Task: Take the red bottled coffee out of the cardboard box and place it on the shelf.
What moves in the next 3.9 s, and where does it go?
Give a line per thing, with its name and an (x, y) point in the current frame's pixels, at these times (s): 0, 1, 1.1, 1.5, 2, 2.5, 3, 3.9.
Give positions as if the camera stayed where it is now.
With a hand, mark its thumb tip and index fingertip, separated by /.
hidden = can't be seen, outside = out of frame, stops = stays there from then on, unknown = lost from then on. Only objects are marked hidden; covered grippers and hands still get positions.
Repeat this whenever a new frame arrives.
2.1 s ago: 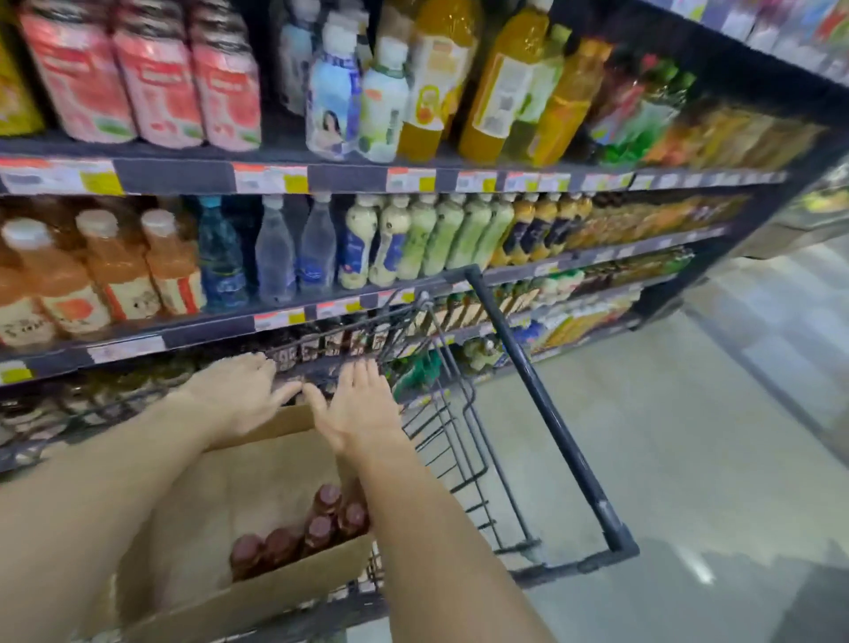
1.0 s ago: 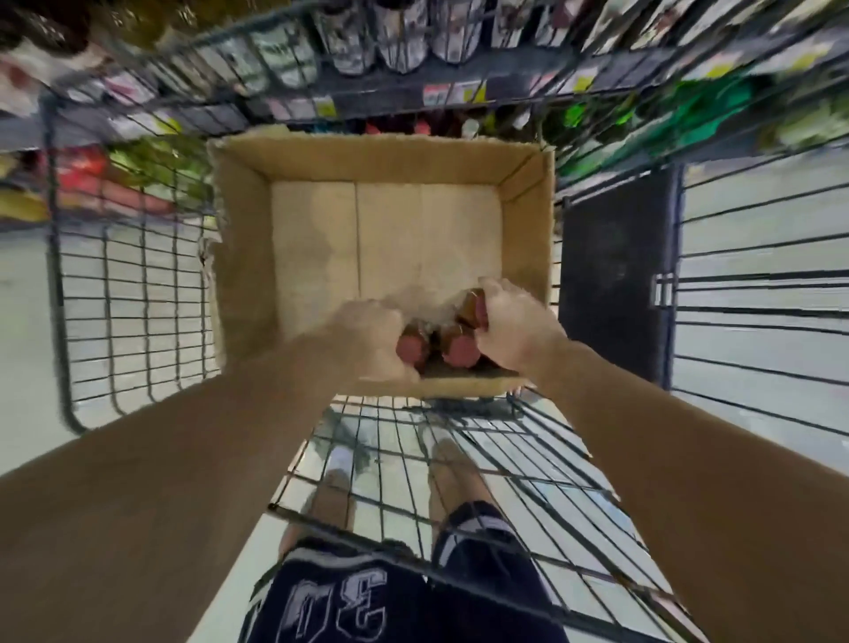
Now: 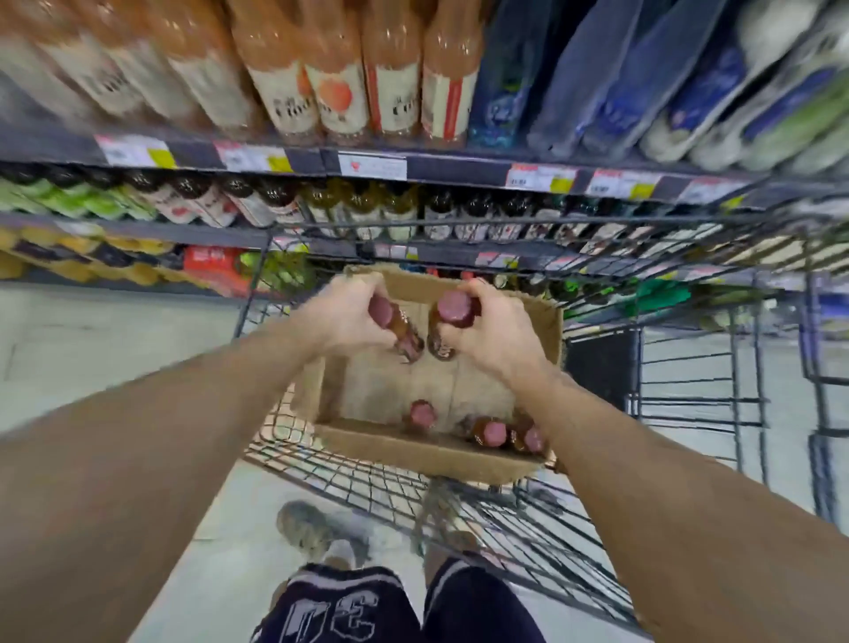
red Costa coffee bottle: (397, 330) hidden hidden hidden outside outside outside outside
red Costa coffee bottle: (450, 322) hidden hidden outside outside outside outside outside

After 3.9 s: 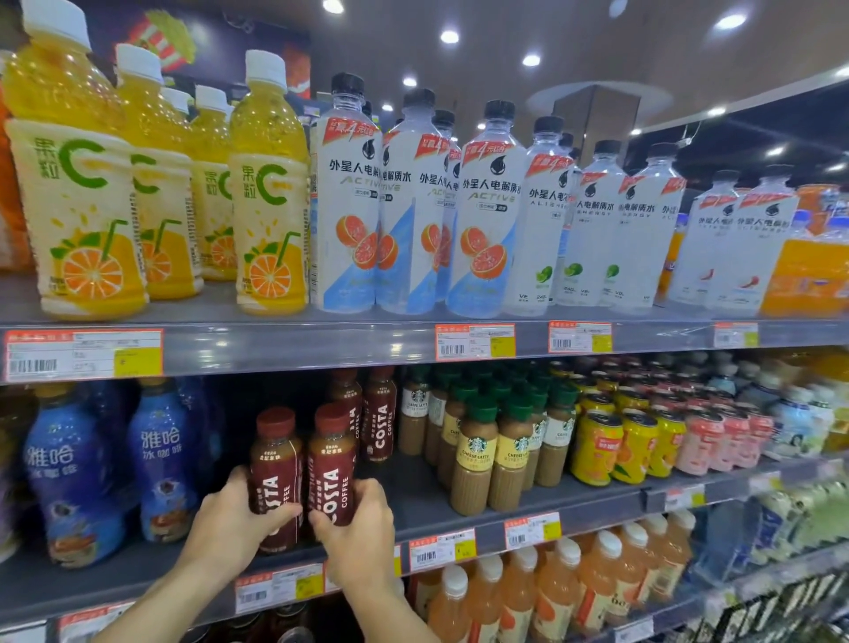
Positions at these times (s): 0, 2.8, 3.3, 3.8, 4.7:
red Costa coffee bottle: (276, 480) hidden hidden (354, 431) (354, 431)
red Costa coffee bottle: (330, 471) hidden hidden (393, 430) (393, 430)

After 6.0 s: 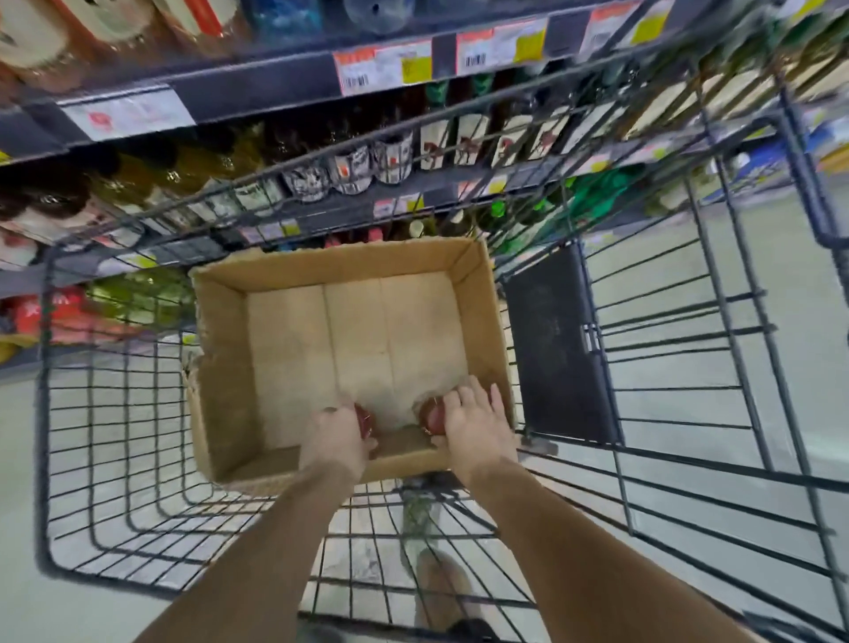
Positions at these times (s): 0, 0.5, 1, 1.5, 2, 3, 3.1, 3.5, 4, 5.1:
red Costa coffee bottle: (361, 423) (292, 431) hidden hidden hidden hidden hidden hidden hidden hidden
red Costa coffee bottle: (432, 415) (356, 415) hidden hidden hidden hidden hidden hidden hidden hidden
left hand: (374, 441)/(347, 407) (282, 446)/(270, 407) unknown
right hand: (437, 426)/(445, 387) (345, 446)/(358, 406) unknown

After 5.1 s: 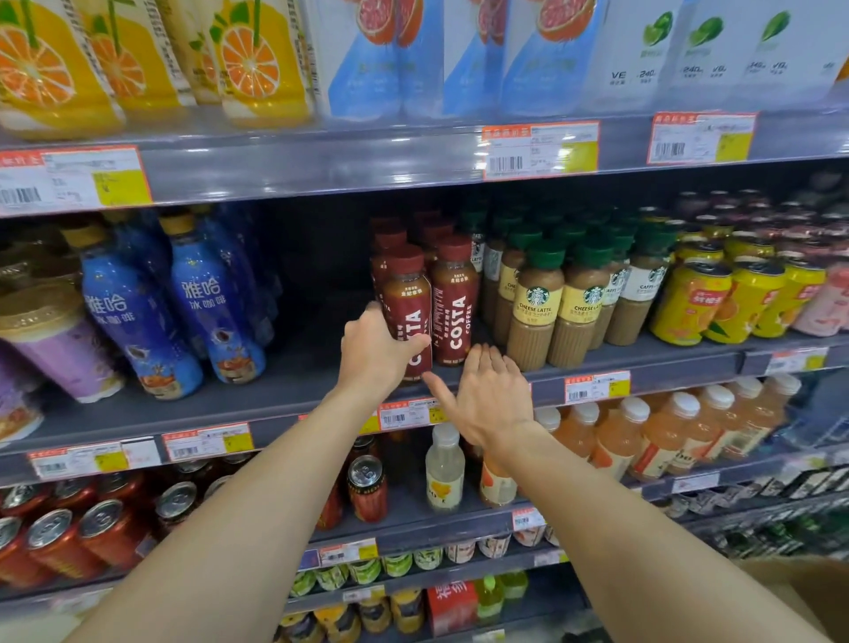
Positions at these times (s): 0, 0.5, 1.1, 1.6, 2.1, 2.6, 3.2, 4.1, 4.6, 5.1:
red Costa coffee bottle: (409, 313) (406, 306) (399, 302) (396, 286) stops
left hand: (429, 332)/(398, 312) (430, 327)/(397, 306) (429, 334)/(391, 313) (447, 494)/(395, 466) outside outside outside outside outside outside
right hand: (428, 373)/(482, 344) (433, 373)/(484, 349) (434, 374)/(486, 343) (470, 501)/(485, 432) outside outside outside outside outside outside

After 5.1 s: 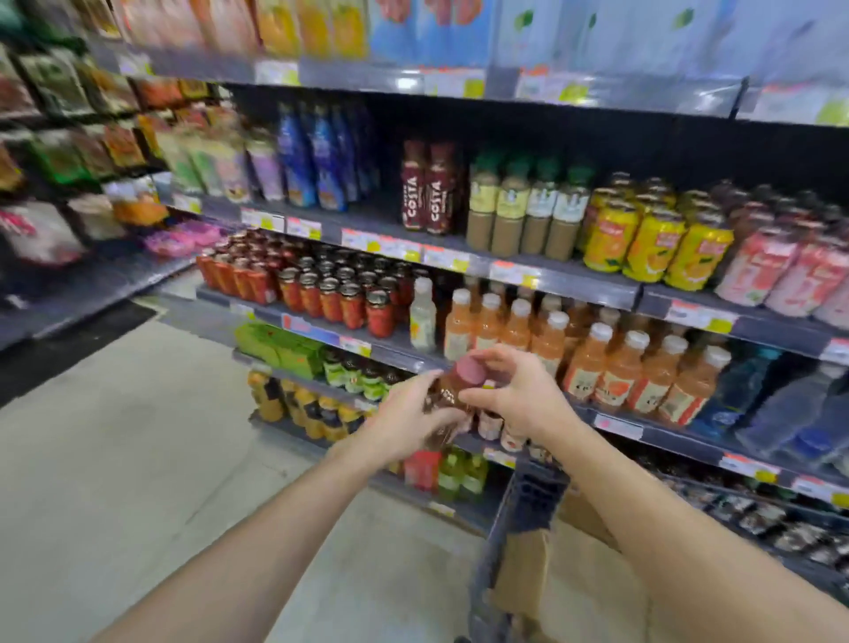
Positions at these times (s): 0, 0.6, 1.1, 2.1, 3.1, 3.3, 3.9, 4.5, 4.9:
red Costa coffee bottle: (452, 398) (361, 287) (399, 186) (410, 173) (421, 179) (417, 176) (393, 167) stops
left hand: (468, 413)/(455, 380) (368, 272)/(369, 267) (404, 178)/(406, 178) (424, 167)/(421, 166) (433, 176)/(424, 173) (424, 184)/(420, 181) (394, 205)/(407, 177) (380, 207)/(389, 186) (400, 212)/(415, 187)
right hand: (461, 400)/(467, 360) (359, 252)/(357, 234) (398, 160)/(409, 149) (414, 157)/(423, 147) (429, 168)/(452, 153) (424, 175)/(444, 158) (410, 204)/(448, 194) (391, 216)/(434, 209) (413, 234)/(456, 223)

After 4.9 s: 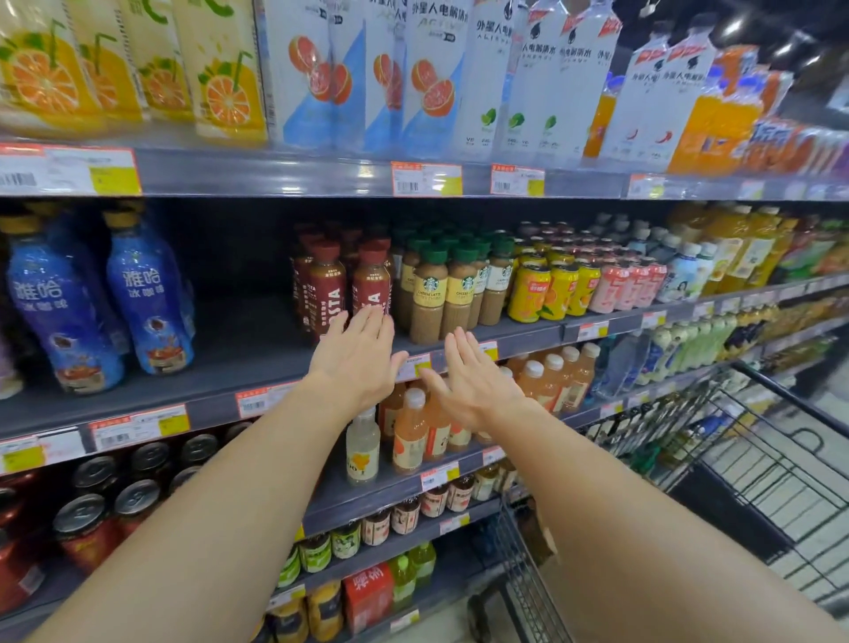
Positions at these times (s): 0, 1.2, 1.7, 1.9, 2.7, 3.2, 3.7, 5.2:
red Costa coffee bottle: hidden hidden hidden hidden hidden (315, 246) (314, 252) (303, 271)
red Costa coffee bottle: (325, 289) (330, 298) (328, 306) (333, 308) stops
red Costa coffee bottle: (400, 246) (400, 246) hidden hidden hidden (384, 257) (377, 250) (353, 258)
red Costa coffee bottle: (371, 284) (375, 295) (376, 300) stops
left hand: (403, 347)/(387, 306) (337, 261)/(321, 245) (336, 268)/(324, 244) (344, 270)/(333, 245) (330, 282)/(318, 218) (324, 241)/(312, 212) (322, 248)/(325, 232) (312, 242)/(306, 224)
right hand: (425, 367)/(453, 332) (354, 262)/(355, 246) (363, 266)/(361, 247) (365, 266)/(362, 247) (380, 261)/(366, 233) (382, 246)/(365, 226) (369, 249)/(357, 237) (350, 228)/(335, 216)

